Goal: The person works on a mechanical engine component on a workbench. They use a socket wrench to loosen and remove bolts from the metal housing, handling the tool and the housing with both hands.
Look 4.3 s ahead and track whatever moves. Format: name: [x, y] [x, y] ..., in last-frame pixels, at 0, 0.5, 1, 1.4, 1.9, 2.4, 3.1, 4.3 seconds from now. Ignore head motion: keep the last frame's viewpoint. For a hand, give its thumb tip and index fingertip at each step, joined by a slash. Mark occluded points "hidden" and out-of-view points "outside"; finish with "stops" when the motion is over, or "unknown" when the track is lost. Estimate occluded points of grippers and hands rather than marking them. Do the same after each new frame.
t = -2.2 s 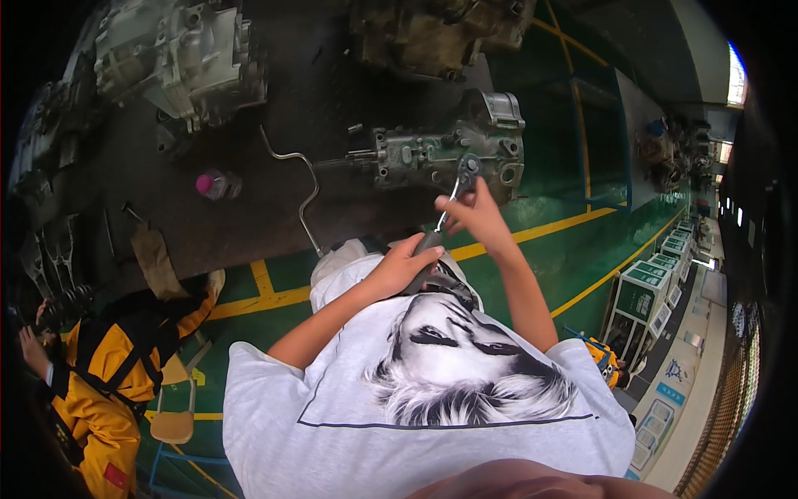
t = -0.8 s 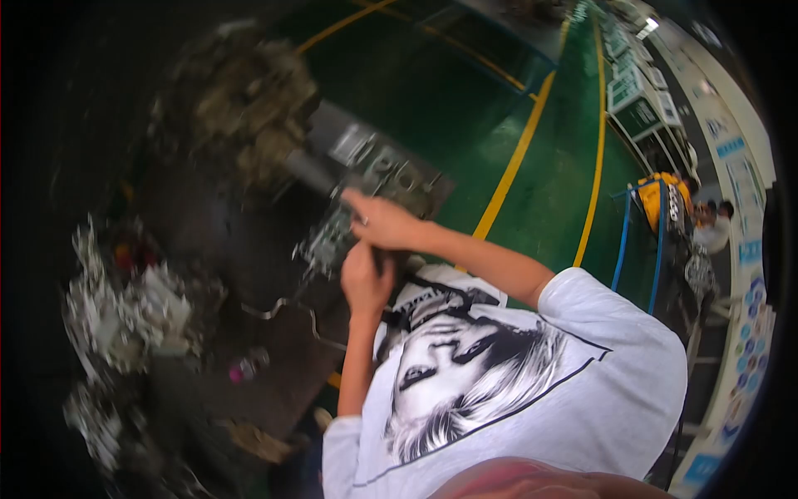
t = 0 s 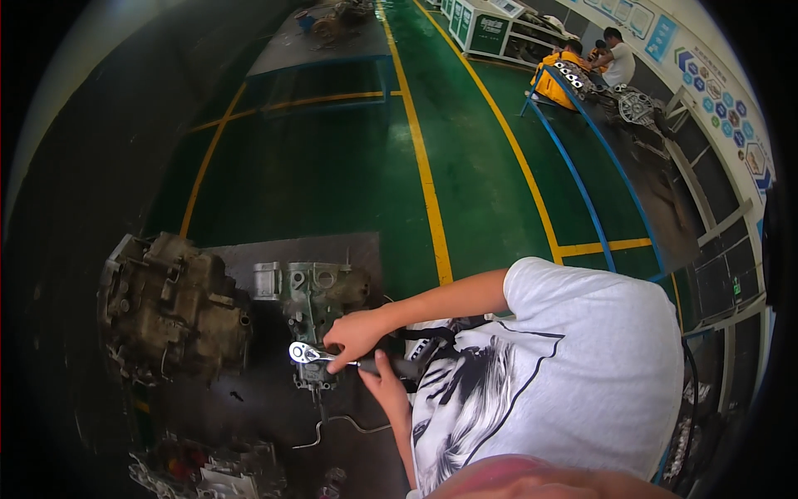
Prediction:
chrome ratchet socket wrench with dark grip: [349, 363] [363, 319] [355, 312] [343, 300] [322, 297] [294, 317] [346, 378] [312, 292]
left hand: [377, 351]/[370, 346] [316, 359]/[307, 353] [342, 347]/[329, 346] [338, 345]/[332, 344] [329, 340]/[331, 339] [347, 330]/[341, 329] [338, 398]/[358, 376] [333, 334]/[336, 322]
right hand: [336, 372]/[340, 351] [332, 344]/[355, 336] [324, 343]/[352, 332] [327, 360]/[337, 332] [316, 336]/[332, 326] [327, 348]/[314, 322] [343, 340]/[329, 350] [341, 337]/[331, 344]

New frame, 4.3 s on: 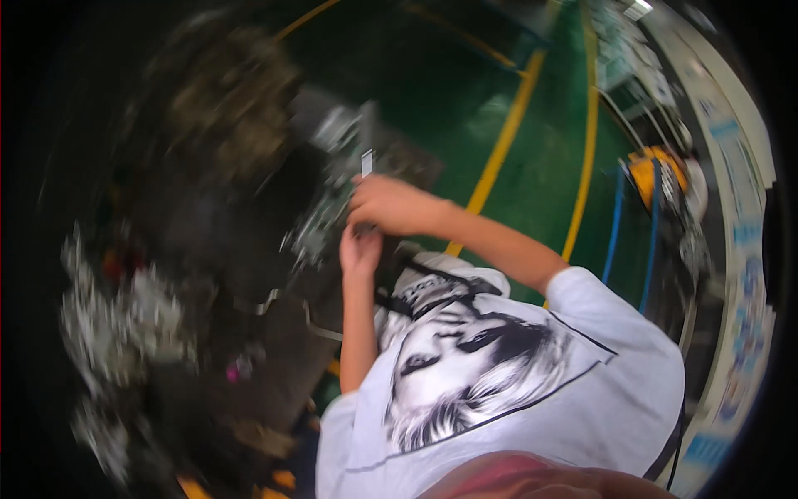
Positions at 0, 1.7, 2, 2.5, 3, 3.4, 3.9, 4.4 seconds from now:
chrome ratchet socket wrench with dark grip: [367, 168] [356, 291] [367, 282] [426, 214] [468, 251] stops
left hand: [350, 219]/[360, 210] [347, 243]/[353, 236] [344, 227]/[357, 220] [349, 225]/[356, 218] [350, 227]/[357, 222] [361, 228]/[353, 225] [363, 229]/[353, 230] [357, 232]/[354, 229]
right hand: [372, 225]/[358, 224] [356, 269]/[346, 261] [361, 253]/[369, 215] [379, 186]/[373, 164] [435, 243]/[414, 214] [437, 247]/[413, 218] [444, 251]/[420, 221] [445, 250]/[422, 220]

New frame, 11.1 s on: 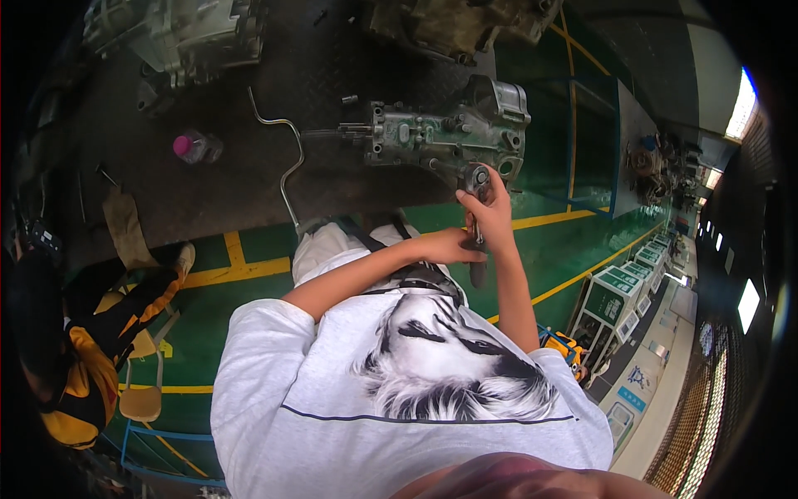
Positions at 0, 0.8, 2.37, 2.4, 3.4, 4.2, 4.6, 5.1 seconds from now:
chrome ratchet socket wrench with dark grip: [478, 225] [455, 225] [407, 103] [413, 101] [420, 103] [498, 206] [475, 215] [467, 212]
left hand: [485, 260]/[473, 256] [458, 255]/[447, 255] [406, 119]/[393, 80] [427, 92]/[399, 57] [431, 146]/[410, 82] [474, 200]/[479, 184] [465, 194]/[457, 186] [473, 156]/[460, 162]
right hand: [460, 196]/[472, 168] [441, 163]/[449, 151] [411, 147]/[415, 150] [413, 144]/[416, 148] [413, 150]/[415, 153] [490, 226]/[511, 195] [468, 219]/[476, 227] [477, 184]/[458, 202]

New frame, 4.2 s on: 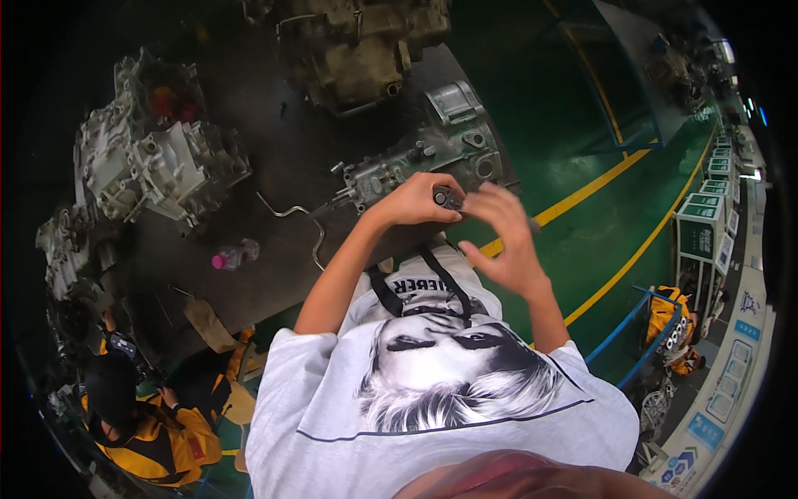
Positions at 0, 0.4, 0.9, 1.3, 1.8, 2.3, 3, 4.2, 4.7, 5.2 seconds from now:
chrome ratchet socket wrench with dark grip: [486, 212] [475, 227] [460, 230] [462, 232] [446, 240] [438, 139] [385, 200] [409, 131] [479, 218] [398, 142]
left hand: [457, 218]/[459, 199] [456, 213]/[446, 208] [448, 173]/[442, 184] [449, 184]/[447, 179] [454, 185]/[451, 182] [442, 174]/[439, 169] [453, 184]/[449, 182] [454, 178]/[443, 178] [460, 176]/[451, 178] [453, 180]/[445, 178]
right hand: [468, 242]/[472, 205] [470, 234]/[484, 237] [451, 203]/[445, 225] [455, 237]/[447, 235] [452, 260]/[432, 255] [455, 132]/[450, 124] [411, 238]/[382, 228] [425, 196]/[403, 176] [455, 204]/[448, 160] [428, 223]/[407, 208]

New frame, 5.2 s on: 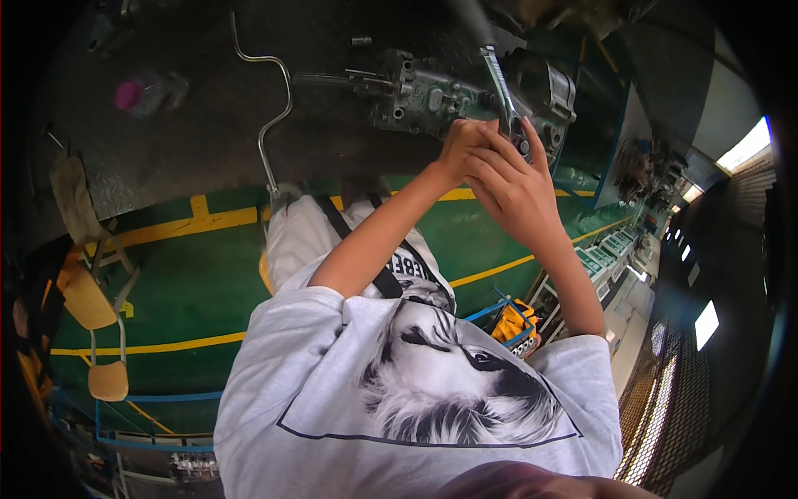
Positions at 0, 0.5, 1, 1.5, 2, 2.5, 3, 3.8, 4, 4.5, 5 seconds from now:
chrome ratchet socket wrench with dark grip: [496, 77] [524, 207] [539, 92] [462, 206] [545, 93] [542, 211] [538, 247] [530, 234] [532, 234] [529, 240] [528, 241]
left hand: [511, 154]/[500, 143] [515, 142]/[498, 148] [510, 157]/[500, 147] [511, 154]/[501, 149] [512, 155]/[501, 143] [525, 168]/[516, 164] [453, 145]/[442, 131] [425, 133]/[417, 124] [430, 130]/[422, 119] [428, 129]/[421, 114] [423, 119]/[411, 109]
right hand: [478, 185]/[470, 156] [511, 184]/[534, 127] [489, 169]/[487, 128] [510, 199]/[522, 144] [503, 157]/[520, 114] [525, 206]/[529, 196] [523, 240]/[530, 232] [516, 236]/[518, 231] [520, 237]/[520, 230] [519, 245]/[518, 235] [527, 242]/[516, 237]

